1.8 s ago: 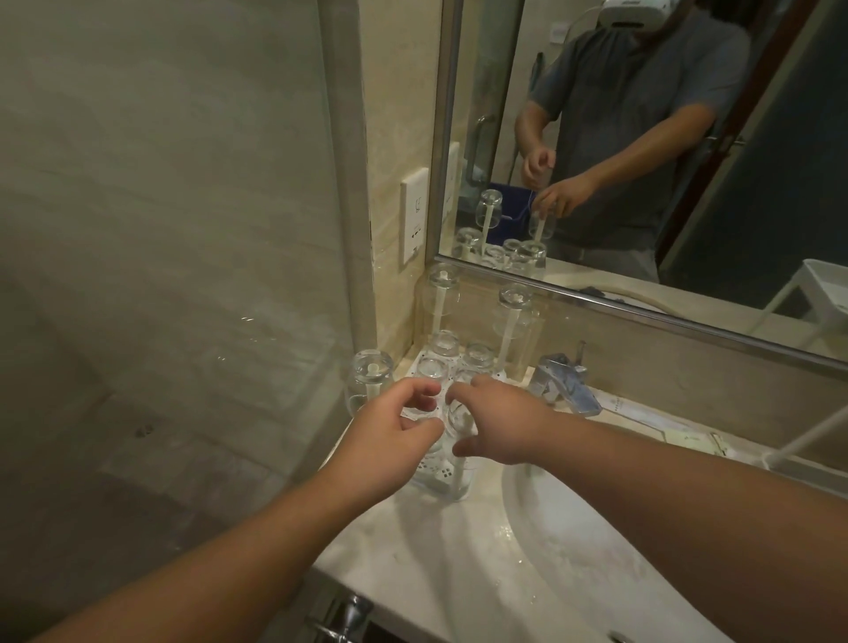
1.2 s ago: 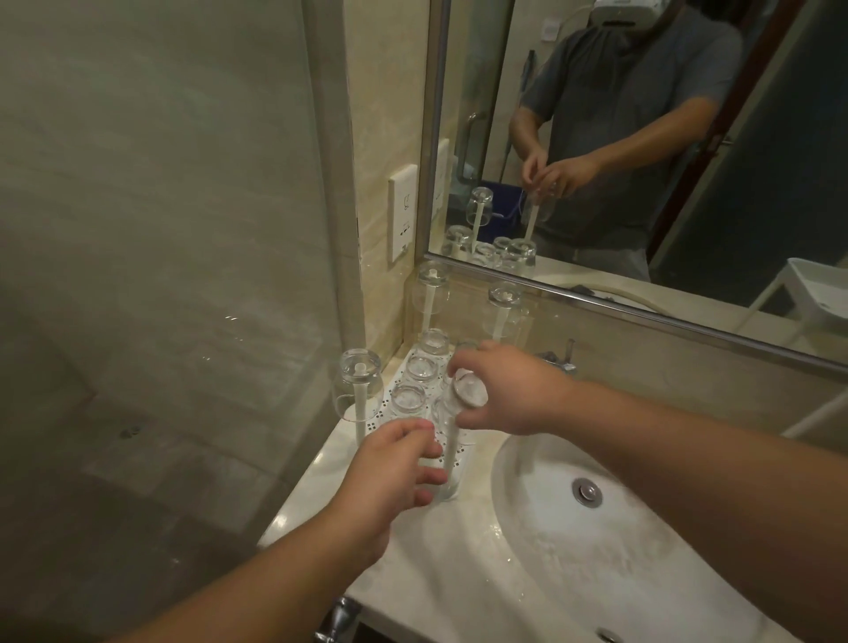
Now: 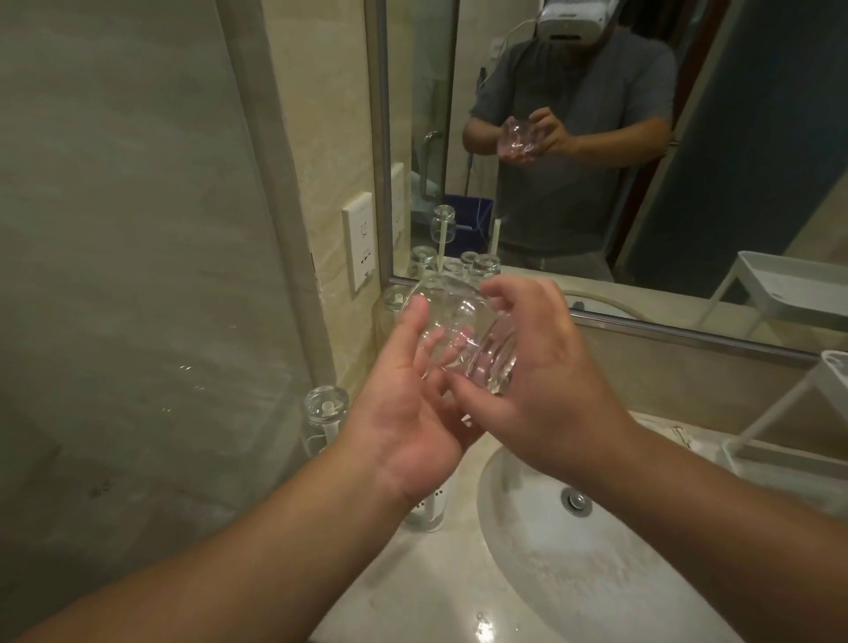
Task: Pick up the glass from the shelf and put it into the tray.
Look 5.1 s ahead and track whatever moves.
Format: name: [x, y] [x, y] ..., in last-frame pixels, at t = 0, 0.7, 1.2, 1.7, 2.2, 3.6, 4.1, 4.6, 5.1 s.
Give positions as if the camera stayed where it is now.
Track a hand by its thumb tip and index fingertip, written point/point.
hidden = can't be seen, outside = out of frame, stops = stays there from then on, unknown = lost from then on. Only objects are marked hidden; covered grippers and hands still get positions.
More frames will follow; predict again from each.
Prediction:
clear drinking glass: [464, 334] [571, 344] [798, 448] outside outside [794, 523] [777, 496] [760, 479] [752, 473]
left hand: [433, 296]/[473, 314] [620, 377]/[569, 295] outside/[808, 404] outside outside outside/[825, 585] [796, 590]/[804, 552] [774, 577]/[807, 551] [771, 579]/[807, 555]
right hand: [445, 381]/[475, 289] [542, 394]/[621, 312] [796, 486]/outside outside outside [801, 547]/[834, 508] [789, 524]/[815, 482] [772, 492]/[800, 463] [773, 479]/[790, 479]

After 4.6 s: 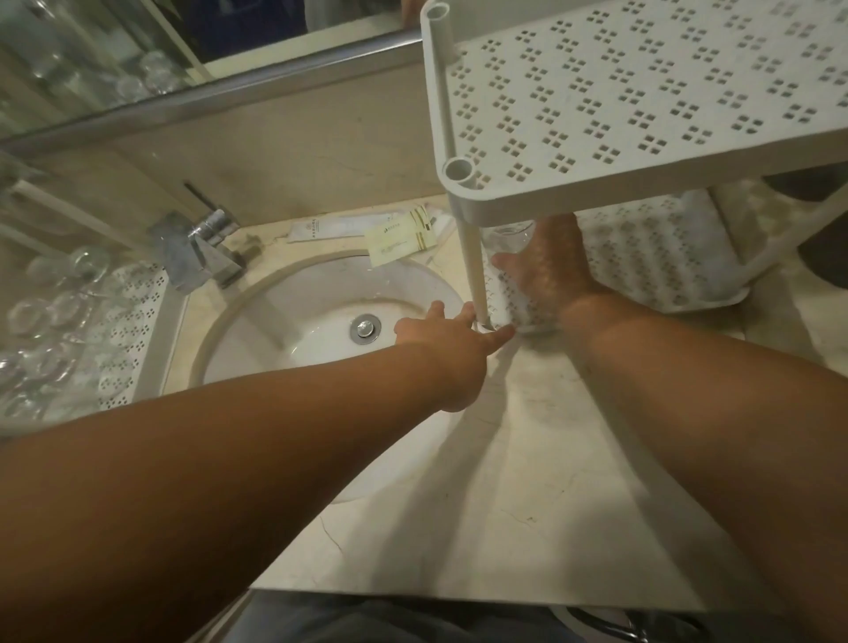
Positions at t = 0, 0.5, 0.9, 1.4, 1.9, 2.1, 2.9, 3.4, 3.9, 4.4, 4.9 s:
left hand: [456, 363]/[511, 315] [457, 365]/[513, 318] [456, 364]/[514, 318] [478, 382]/[494, 324] [402, 354]/[398, 301] [318, 346]/[312, 291] outside outside outside outside outside
right hand: [488, 254]/[530, 199] [500, 233]/[524, 224] [490, 237]/[511, 234] [516, 265]/[529, 243] [477, 343]/[494, 309] [389, 362]/[398, 327] outside outside outside outside outside

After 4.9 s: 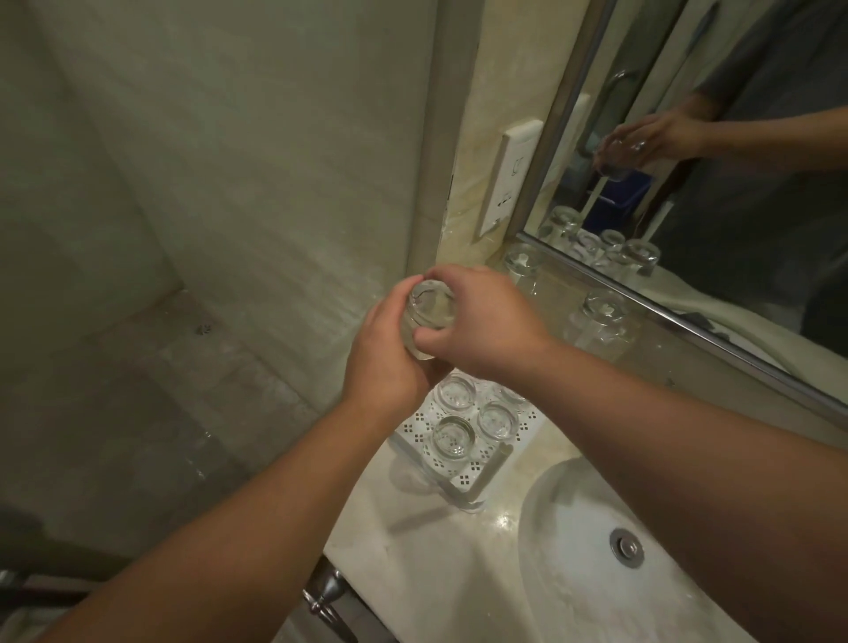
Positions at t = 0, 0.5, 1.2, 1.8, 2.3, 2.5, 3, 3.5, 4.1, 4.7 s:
clear drinking glass: [429, 316] [456, 313] [479, 338] [674, 419] outside outside outside outside outside outside
left hand: [455, 353]/[427, 275] [408, 317]/[396, 308] [453, 289]/[487, 314] [725, 427]/[645, 357] outside outside outside outside outside outside
right hand: [415, 330]/[419, 281] [450, 324]/[468, 257] [468, 390]/[506, 308] [628, 461]/[704, 407] [832, 617]/outside outside outside outside outside outside

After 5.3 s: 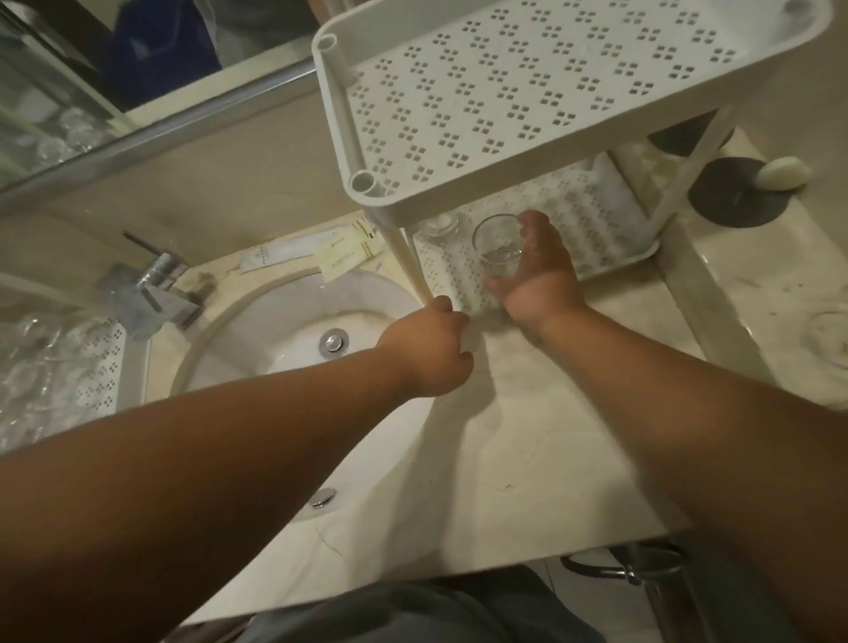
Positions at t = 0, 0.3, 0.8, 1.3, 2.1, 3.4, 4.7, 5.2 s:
clear drinking glass: [501, 244] [496, 237] [493, 214] [488, 209] [484, 206] [484, 206] hidden hidden
left hand: [463, 350]/[461, 329] [449, 350]/[461, 322] [451, 350]/[463, 319] [452, 347]/[463, 320] [455, 350]/[463, 323] [21, 382]/outside outside outside
right hand: [487, 274]/[517, 220] [479, 264]/[509, 210] [477, 238]/[507, 183] [471, 218]/[513, 181] [472, 243]/[519, 181] [54, 357]/[11, 350] outside outside

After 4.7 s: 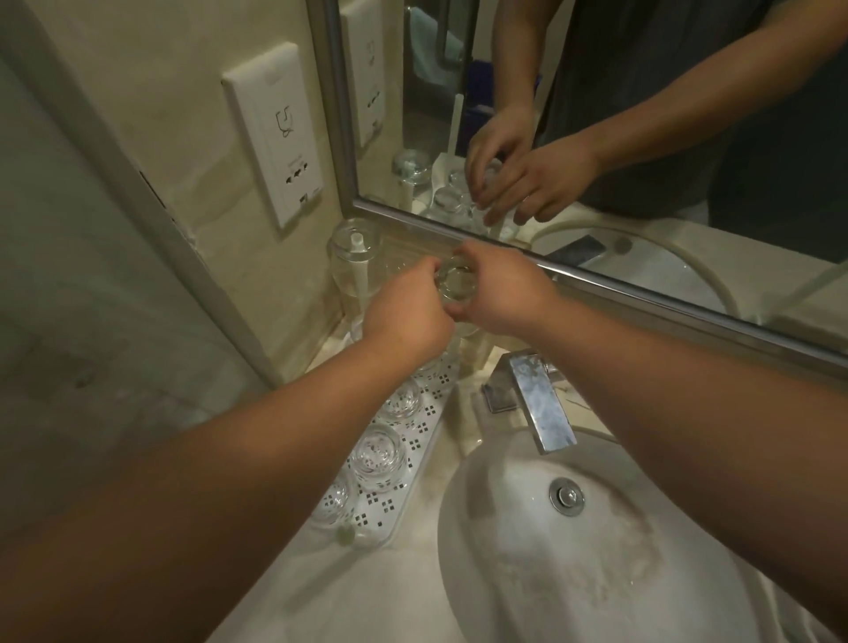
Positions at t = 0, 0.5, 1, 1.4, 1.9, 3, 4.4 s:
clear drinking glass: [456, 285] [465, 270] [495, 314] [505, 421] [542, 406] outside outside
left hand: [436, 309]/[441, 258] [443, 300]/[430, 252] [430, 323]/[506, 391] [438, 362]/[555, 458] [544, 333]/[533, 339] outside outside
right hand: [435, 311]/[449, 262] [439, 292]/[464, 234] [441, 346]/[497, 231] [453, 449]/[506, 329] [479, 461]/[568, 340] outside outside

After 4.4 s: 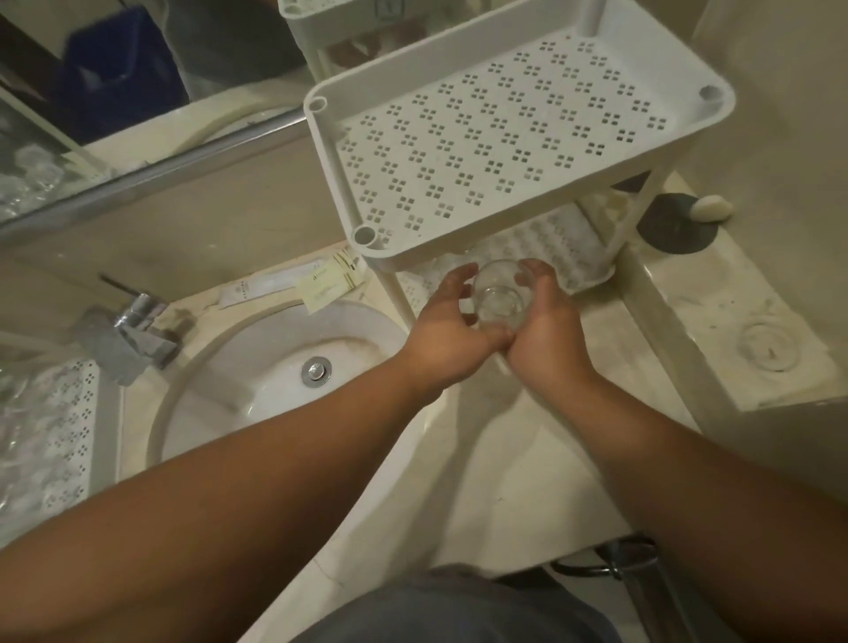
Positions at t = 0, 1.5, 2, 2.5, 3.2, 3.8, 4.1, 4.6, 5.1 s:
clear drinking glass: [501, 296] [510, 240] [510, 225] [510, 220] [503, 224] [503, 224] [503, 224] [503, 224] hidden
left hand: [513, 330]/[477, 265] [467, 314]/[478, 317] [464, 318]/[484, 325] [466, 315]/[483, 321] [465, 336]/[484, 315] [391, 365]/[399, 347] [225, 376]/[231, 350] outside outside
right hand: [488, 326]/[523, 263] [493, 266]/[536, 222] [497, 239]/[533, 214] [496, 236]/[527, 210] [491, 257]/[537, 208] [438, 374]/[439, 331] [286, 415]/[261, 371] outside outside

